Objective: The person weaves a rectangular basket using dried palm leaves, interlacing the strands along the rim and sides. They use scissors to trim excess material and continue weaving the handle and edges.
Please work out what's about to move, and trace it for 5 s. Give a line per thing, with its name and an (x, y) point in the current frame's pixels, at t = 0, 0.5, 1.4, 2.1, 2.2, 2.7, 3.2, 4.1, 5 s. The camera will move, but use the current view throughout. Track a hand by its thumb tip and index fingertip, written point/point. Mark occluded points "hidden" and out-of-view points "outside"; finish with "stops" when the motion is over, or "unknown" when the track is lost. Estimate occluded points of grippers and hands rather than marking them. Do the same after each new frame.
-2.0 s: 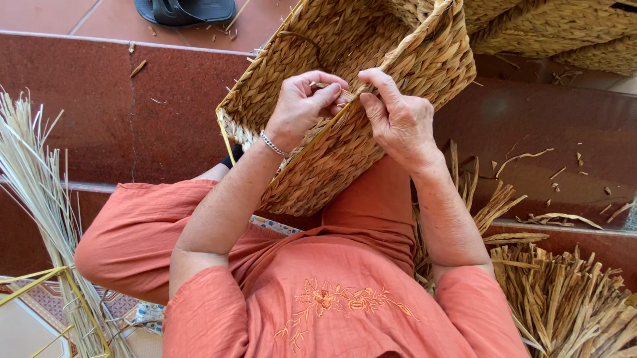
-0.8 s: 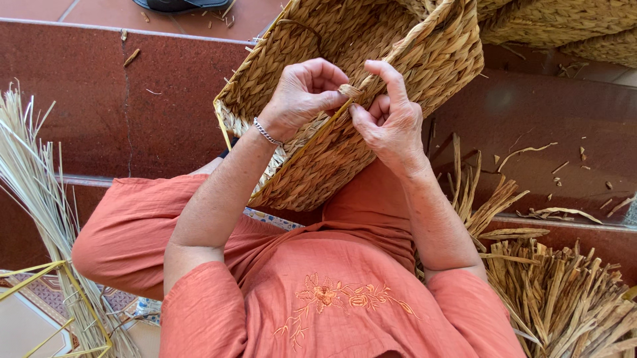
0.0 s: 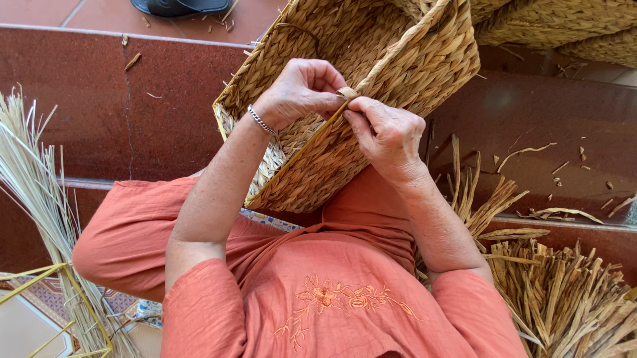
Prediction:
rectangular woven basket: (348, 87) (348, 87) (340, 98) (306, 98) (305, 98) (310, 72) (327, 67) (315, 64) (350, 95)
small tied bundle of dried leaves: (478, 204) (478, 204) (478, 204) (478, 204) (478, 204) (477, 251) (490, 319) (476, 319) (486, 317)
long dried leaf strand: hidden hidden hidden hidden hidden hidden hidden (423, 240) (361, 223)
left hand: (343, 99)/(343, 90) (340, 92)/(343, 84) (323, 104)/(323, 104) (275, 63)/(272, 69) (274, 63)/(270, 69) (254, 46)/(257, 53) (263, 34)/(263, 41) (262, 24)/(261, 35) (373, 196)/(381, 192)
right hand: (347, 107)/(352, 103) (362, 103)/(364, 109) (337, 136)/(338, 137) (450, 199)/(452, 200) (420, 209)/(450, 201) (386, 248)/(440, 241) (469, 321)/(470, 306) (422, 253)/(427, 255) (356, 239)/(357, 231)

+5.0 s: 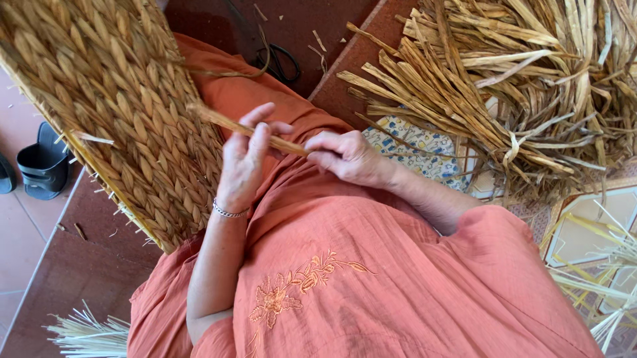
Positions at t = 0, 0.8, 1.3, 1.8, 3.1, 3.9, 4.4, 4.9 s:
black scissors: (267, 50) (267, 50) (267, 50) (258, 47) (287, 32) (280, 38) (265, 18) (113, 140)
long dried leaf strand: (294, 148) (217, 144) (212, 130) (174, 125) (181, 120) (179, 133) (231, 127) (283, 118)
left hand: (265, 126)/(271, 112) (69, 178)/(107, 164) (68, 199)/(100, 182) (95, 224)/(113, 209) (112, 218)/(128, 201) (113, 211)/(129, 196) (181, 142)/(173, 133) (212, 124)/(170, 110)
right hand: (312, 159)/(306, 153) (382, 88)/(384, 103) (394, 33)/(388, 29) (261, 73)/(252, 59) (307, 26)/(293, 40) (301, 28)/(288, 54) (288, 47)/(290, 3) (217, 100)/(209, 92)

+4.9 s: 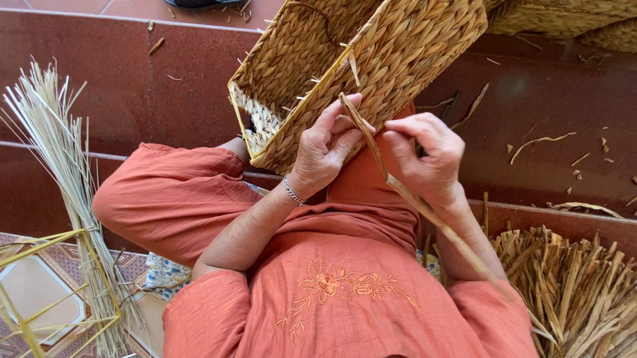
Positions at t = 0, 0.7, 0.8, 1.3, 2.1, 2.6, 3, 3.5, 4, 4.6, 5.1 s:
long dried leaf strand: (403, 191) (388, 199) (388, 199) (380, 207) (273, 104) (277, 130) (377, 133) (379, 138) (375, 121) (392, 129) (403, 123)
left hand: (358, 133)/(356, 97) (355, 134)/(355, 124) (353, 135)/(352, 124) (350, 138)/(347, 133) (146, 114)/(160, 105) (203, 129)/(209, 131) (265, 157)/(270, 154) (322, 167)/(327, 161) (344, 179)/(345, 184) (330, 203)/(325, 203) (320, 206)/(317, 203)
right hand: (389, 134)/(394, 126) (369, 128)/(373, 130) (365, 131)/(369, 133) (365, 141)/(368, 142) (567, 124)/(557, 123) (370, 178)/(359, 181) (372, 130)/(365, 123) (346, 164)/(344, 152) (362, 152)/(357, 150) (407, 111)/(405, 109) (465, 62)/(461, 58)

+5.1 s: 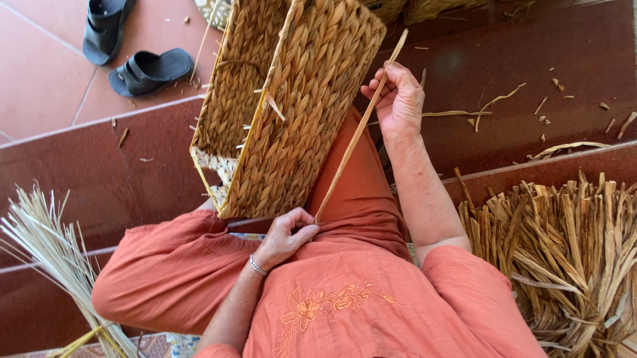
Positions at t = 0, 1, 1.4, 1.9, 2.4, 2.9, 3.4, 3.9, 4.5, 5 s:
long dried leaf strand: (360, 129) (389, 56) (311, 95) (302, 92) (297, 95) (300, 85) (299, 91) (313, 97) (316, 121) (269, 141)
left hand: (315, 229)/(313, 227) (286, 107)/(288, 90) (275, 90)/(273, 86) (283, 98)/(280, 96) (291, 103)/(293, 92) (290, 91)/(293, 78) (283, 87)/(289, 85) (291, 99)/(289, 98) (297, 96)/(293, 98) (273, 96)/(294, 95)
right hand: (391, 59)/(387, 56) (396, 60)/(401, 67) (319, 102)/(318, 99) (308, 94)/(313, 97) (300, 95)/(312, 99) (305, 85)/(315, 90) (308, 93)/(313, 92) (324, 104)/(327, 99) (318, 141)/(327, 140) (293, 113)/(300, 110)

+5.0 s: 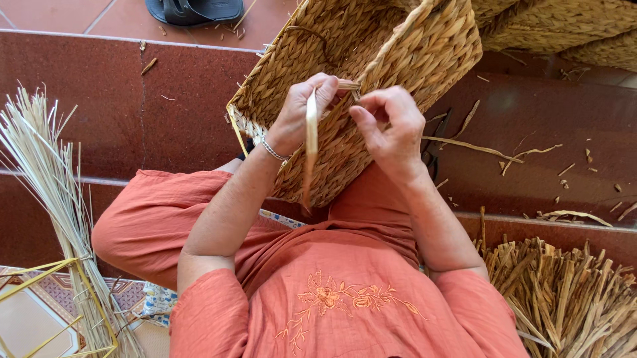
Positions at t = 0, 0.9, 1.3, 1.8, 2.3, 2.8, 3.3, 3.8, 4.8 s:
long dried leaf strand: (312, 124) (265, 54) (264, 48) (296, 15) (298, 12) (296, 17) (295, 14) (286, 25) (369, 114)
left hand: (335, 80)/(351, 86) (212, 0)/outside (185, 7)/(178, 15) (336, 64)/(335, 54) (338, 87)/(344, 73) (351, 89)/(351, 76) (346, 85)/(349, 82) (348, 82)/(346, 78) (349, 92)/(356, 75)
right hand: (352, 106)/(361, 105) (362, 91)/(373, 97) (360, 96)/(361, 93) (355, 96)/(361, 96) (355, 98)/(361, 96) (355, 98)/(362, 96) (353, 102)/(359, 91) (355, 96)/(362, 97) (408, 156)/(411, 157)

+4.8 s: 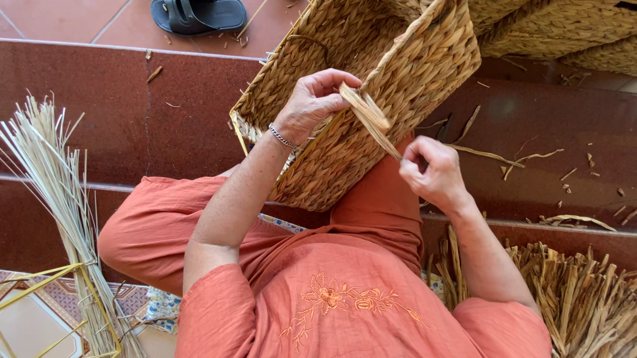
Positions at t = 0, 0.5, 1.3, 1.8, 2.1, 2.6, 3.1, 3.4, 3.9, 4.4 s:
long dried leaf strand: (370, 119) (391, 156) (361, 137) (358, 139) (339, 169) (274, 65) (282, 64) (279, 59) (293, 57) (318, 49)
left hand: (351, 98)/(356, 82) (348, 105)/(352, 93) (344, 109)/(342, 100) (346, 102)/(339, 100) (352, 103)/(341, 101) (284, 50)/(287, 42) (267, 57)/(249, 11) (256, 45)/(263, 54) (334, 106)/(335, 96) (343, 104)/(345, 94)
right hand: (410, 161)/(413, 162) (435, 206)/(441, 207) (362, 148)/(369, 152) (356, 159)/(357, 165) (335, 157)/(339, 160) (354, 111)/(354, 79) (348, 121)/(359, 81) (352, 122)/(360, 83) (352, 122)/(363, 79) (349, 119)/(360, 107)

